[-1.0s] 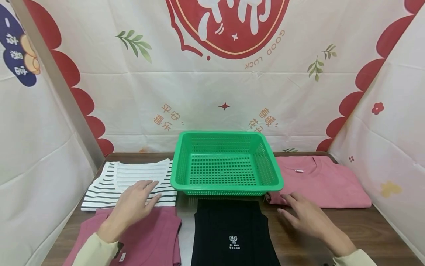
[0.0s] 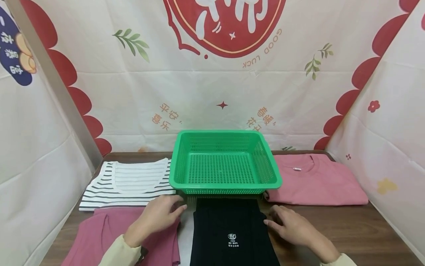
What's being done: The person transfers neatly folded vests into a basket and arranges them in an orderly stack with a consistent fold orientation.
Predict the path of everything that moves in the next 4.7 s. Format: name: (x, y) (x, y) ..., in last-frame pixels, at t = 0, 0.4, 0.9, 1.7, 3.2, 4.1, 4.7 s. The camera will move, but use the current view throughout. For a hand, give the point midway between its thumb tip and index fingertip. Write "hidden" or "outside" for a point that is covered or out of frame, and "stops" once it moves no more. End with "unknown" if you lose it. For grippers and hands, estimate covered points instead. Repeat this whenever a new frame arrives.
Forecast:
left hand: (192, 205) (200, 211) (204, 213) (209, 215) (215, 222) (216, 220) (216, 212)
right hand: (273, 220) (268, 220) (264, 216) (263, 218) (256, 218) (255, 214) (259, 206)

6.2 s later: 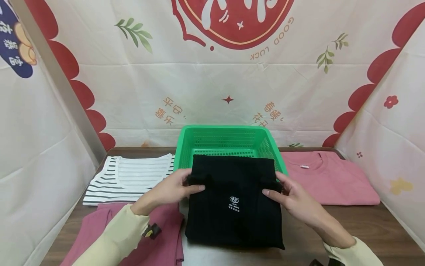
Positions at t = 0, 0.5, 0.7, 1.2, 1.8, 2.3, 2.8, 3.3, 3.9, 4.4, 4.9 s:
folded black vest with white logo: (234, 200) (230, 183) (229, 179) (229, 174) (229, 172) (229, 170) (231, 164) (231, 160) (229, 157) stops
left hand: (213, 183) (211, 169) (210, 163) (210, 155) (212, 156) (212, 153) (214, 149) (211, 143) stops
right hand: (274, 178) (263, 162) (262, 161) (265, 156) (262, 154) (260, 153) (260, 148) (258, 144) (262, 146) (262, 146) (259, 140)

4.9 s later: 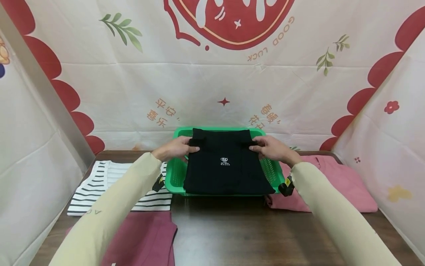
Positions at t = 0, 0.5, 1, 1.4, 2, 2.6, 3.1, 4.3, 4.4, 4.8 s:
left hand: (207, 146) (207, 146) (208, 145) (205, 146) (205, 145) (205, 151) (205, 151) (201, 160) (198, 162) (183, 166)
right hand: (256, 144) (256, 144) (257, 149) (262, 150) (255, 148) (257, 152) (259, 153) (232, 173) (228, 177) (216, 190)

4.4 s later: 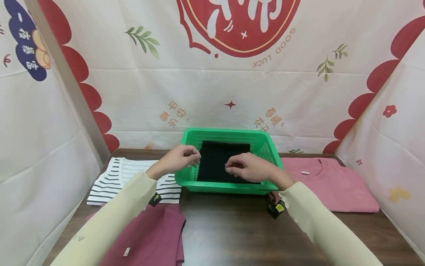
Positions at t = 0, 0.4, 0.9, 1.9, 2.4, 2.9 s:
left hand: (207, 158) (193, 160) (174, 171) (131, 196) (112, 203) (101, 210)
right hand: (233, 172) (222, 182) (211, 198) (188, 212) (185, 207) (185, 209)

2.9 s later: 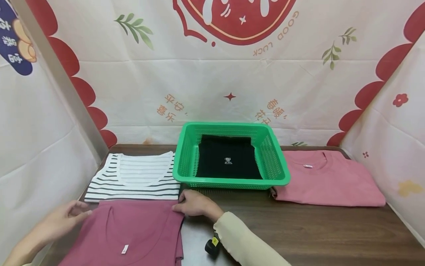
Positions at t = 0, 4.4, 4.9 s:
right hand: (183, 206) (176, 231) (177, 229)

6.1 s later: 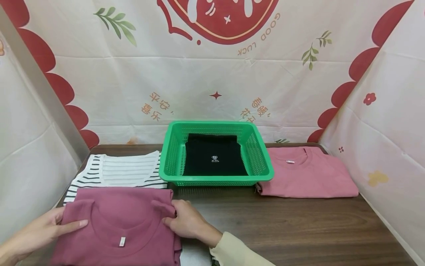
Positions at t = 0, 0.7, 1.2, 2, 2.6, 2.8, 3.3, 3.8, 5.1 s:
folded dark mauve vest: (122, 225) (127, 214) (133, 205) (142, 194) (154, 186) (157, 183) (163, 176) (170, 170) (184, 159)
left hand: (92, 222) (101, 211) (104, 204) (113, 191) (125, 183) (127, 181) (134, 173) (141, 165) (155, 152)
right hand: (170, 218) (174, 207) (180, 200) (190, 185) (199, 175) (202, 172) (209, 164) (216, 158) (228, 147)

